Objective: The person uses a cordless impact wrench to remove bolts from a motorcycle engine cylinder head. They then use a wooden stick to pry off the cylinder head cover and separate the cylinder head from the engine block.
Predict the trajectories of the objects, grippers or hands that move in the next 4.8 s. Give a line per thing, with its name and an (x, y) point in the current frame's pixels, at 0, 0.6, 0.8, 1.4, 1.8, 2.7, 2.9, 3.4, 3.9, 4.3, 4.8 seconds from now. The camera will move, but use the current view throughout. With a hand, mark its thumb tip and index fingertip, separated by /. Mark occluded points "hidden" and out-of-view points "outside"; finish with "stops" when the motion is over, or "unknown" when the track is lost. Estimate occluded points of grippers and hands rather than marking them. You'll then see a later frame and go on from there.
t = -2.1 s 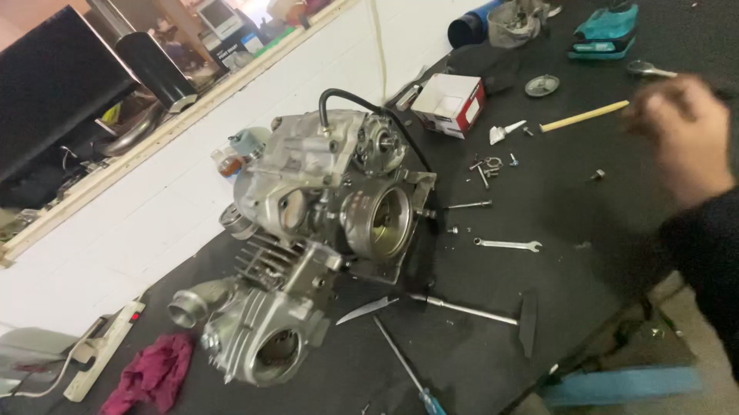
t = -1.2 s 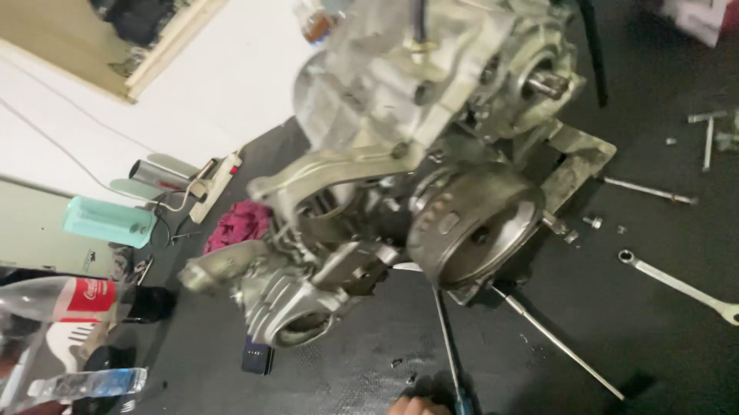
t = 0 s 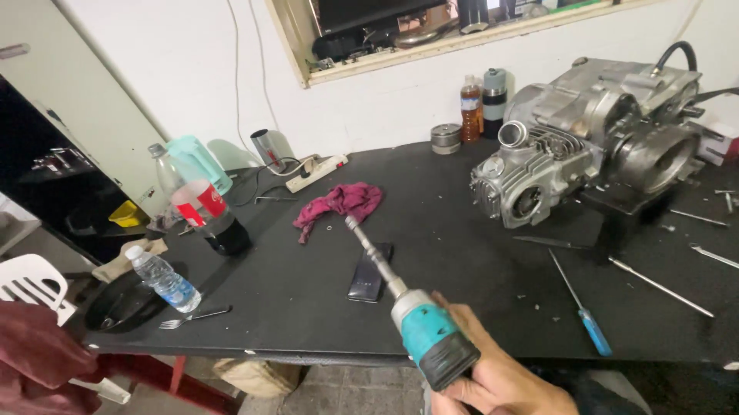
teal cordless impact wrench: (430, 332) (435, 324) (447, 301) (386, 282) (390, 281) (390, 279) (390, 282) (392, 292) (393, 280) (393, 284) (380, 294)
left hand: (484, 369)/(445, 325) (469, 336)/(462, 322) (467, 337)/(465, 317) (395, 310)/(390, 276) (395, 304)/(399, 281) (389, 294)/(400, 274) (379, 289)/(399, 278) (404, 313)/(408, 296) (402, 294)/(410, 274) (395, 292)/(405, 278) (375, 304)/(395, 292)
right hand: (465, 339)/(466, 280) (554, 333)/(536, 289) (577, 310)/(560, 276) (535, 324)/(516, 308) (567, 329)/(546, 315) (582, 341)/(562, 326) (581, 345)/(560, 327) (586, 346)/(565, 330) (590, 347)/(568, 331) (600, 336)/(578, 321) (617, 340)/(593, 326)

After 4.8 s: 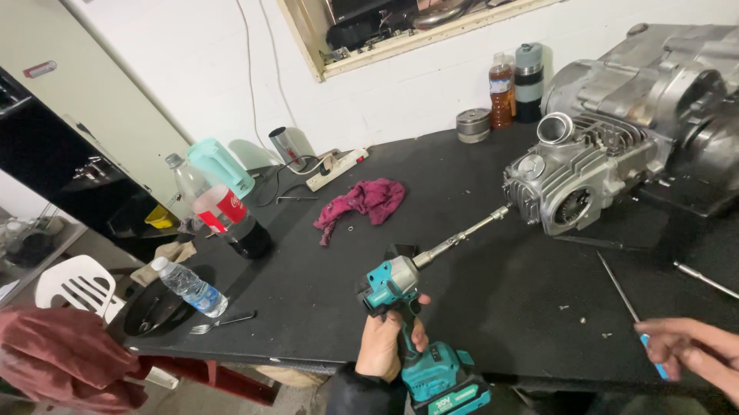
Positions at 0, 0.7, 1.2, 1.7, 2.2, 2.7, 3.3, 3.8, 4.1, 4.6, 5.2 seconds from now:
teal cordless impact wrench: (396, 297) (412, 302) (412, 304) (416, 302) (422, 305) (414, 305) (395, 300) (403, 290) (413, 285) (412, 288) (395, 296)
left hand: (392, 307)/(415, 291) (410, 308)/(428, 295) (411, 316)/(435, 311) (408, 310)/(433, 304) (418, 315)/(436, 304) (406, 319)/(431, 301) (407, 315)/(412, 291) (396, 295)/(422, 280) (406, 290)/(428, 274) (402, 293)/(427, 285) (385, 305)/(408, 280)
right hand: (677, 343)/(648, 325) (660, 346)/(636, 328) (672, 360)/(646, 336) (663, 362)/(638, 342) (654, 362)/(628, 344) (661, 363)/(635, 341) (632, 342)/(603, 320) (600, 356)/(577, 336) (618, 362)/(594, 343) (615, 368)/(590, 346) (634, 368)/(608, 347)

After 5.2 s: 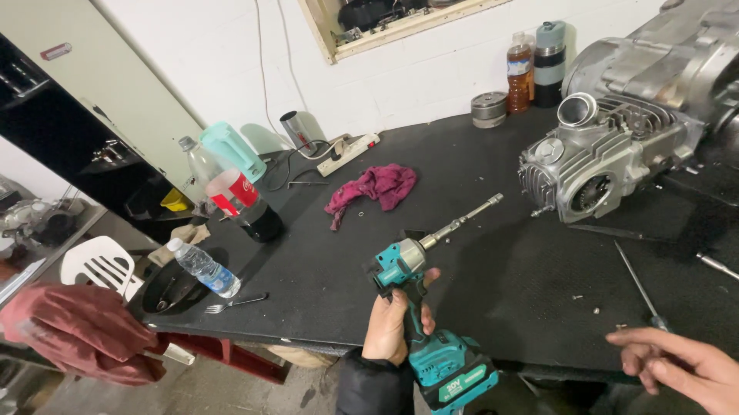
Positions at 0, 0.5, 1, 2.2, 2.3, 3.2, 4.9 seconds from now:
teal cordless impact wrench: (404, 279) (406, 267) (406, 269) (407, 264) (407, 263) (408, 263) (322, 283)
left hand: (394, 287)/(418, 264) (393, 274)/(422, 250) (419, 278)/(422, 257) (406, 278)/(421, 256) (407, 275)/(424, 257) (399, 267)/(425, 258) (350, 299)/(343, 260)
right hand: (645, 360)/(618, 338) (651, 364)/(625, 343) (651, 370)/(627, 348) (652, 371)/(629, 350) (650, 371)/(629, 351) (636, 371)/(615, 351) unknown

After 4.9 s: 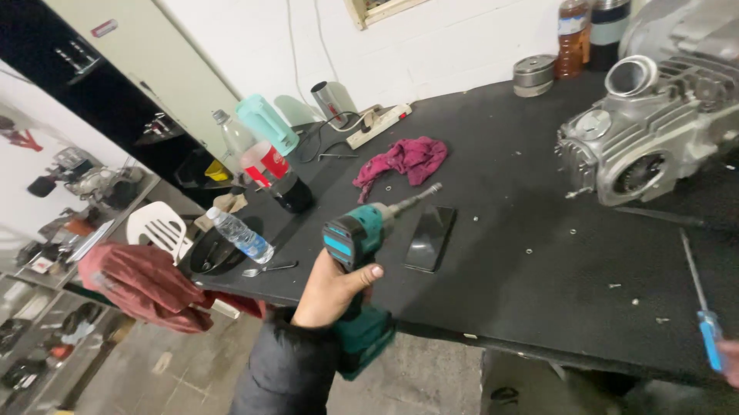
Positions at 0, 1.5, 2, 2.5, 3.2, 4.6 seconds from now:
teal cordless impact wrench: (356, 251) (341, 204) (341, 212) stops
left hand: (383, 268)/(377, 229) (332, 222)/(300, 212) (548, 168)/(552, 147) (563, 173)/(564, 157) (566, 151)/(558, 138) (532, 231)/(527, 208)

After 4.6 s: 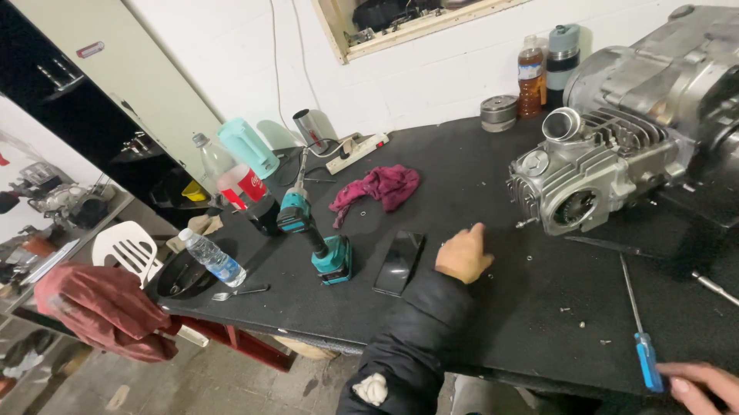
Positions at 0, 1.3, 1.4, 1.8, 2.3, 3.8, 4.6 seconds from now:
long thin steel bolt: (527, 222) (527, 222) (527, 222) (527, 222) (527, 222) (529, 229) (479, 252)
left hand: (489, 253)/(484, 232) (525, 210)/(512, 199) (508, 220)/(497, 210) (499, 255)/(486, 236) (512, 219)/(503, 200) (538, 235)/(521, 228) (426, 269)/(427, 284)
right hand: (670, 377)/(665, 367) (674, 387)/(667, 374) (673, 388)/(667, 375) (676, 385)/(669, 372) (681, 387)/(674, 375) (681, 389)/(674, 379) (680, 394)/(671, 380)

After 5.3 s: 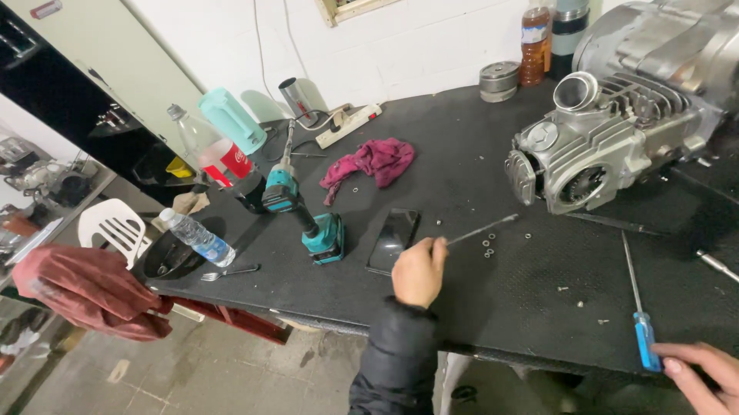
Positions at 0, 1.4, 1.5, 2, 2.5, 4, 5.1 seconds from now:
silver engine cylinder head: (569, 158) (569, 158) (569, 158) (574, 163) (558, 174) (517, 181) (517, 181)
long thin steel bolt: (476, 232) (500, 249) stops
left hand: (441, 242)/(437, 250) (514, 229)/(484, 169) (540, 220)/(493, 144) (578, 205)/(531, 127) (557, 212)/(511, 138) (475, 310)/(476, 294) (512, 304)/(510, 308)
right hand: (668, 363)/(659, 350) (663, 367)/(659, 353) (665, 367)/(658, 351) (664, 375)/(657, 360) (670, 372)/(665, 360) (705, 367)/(694, 358) unknown

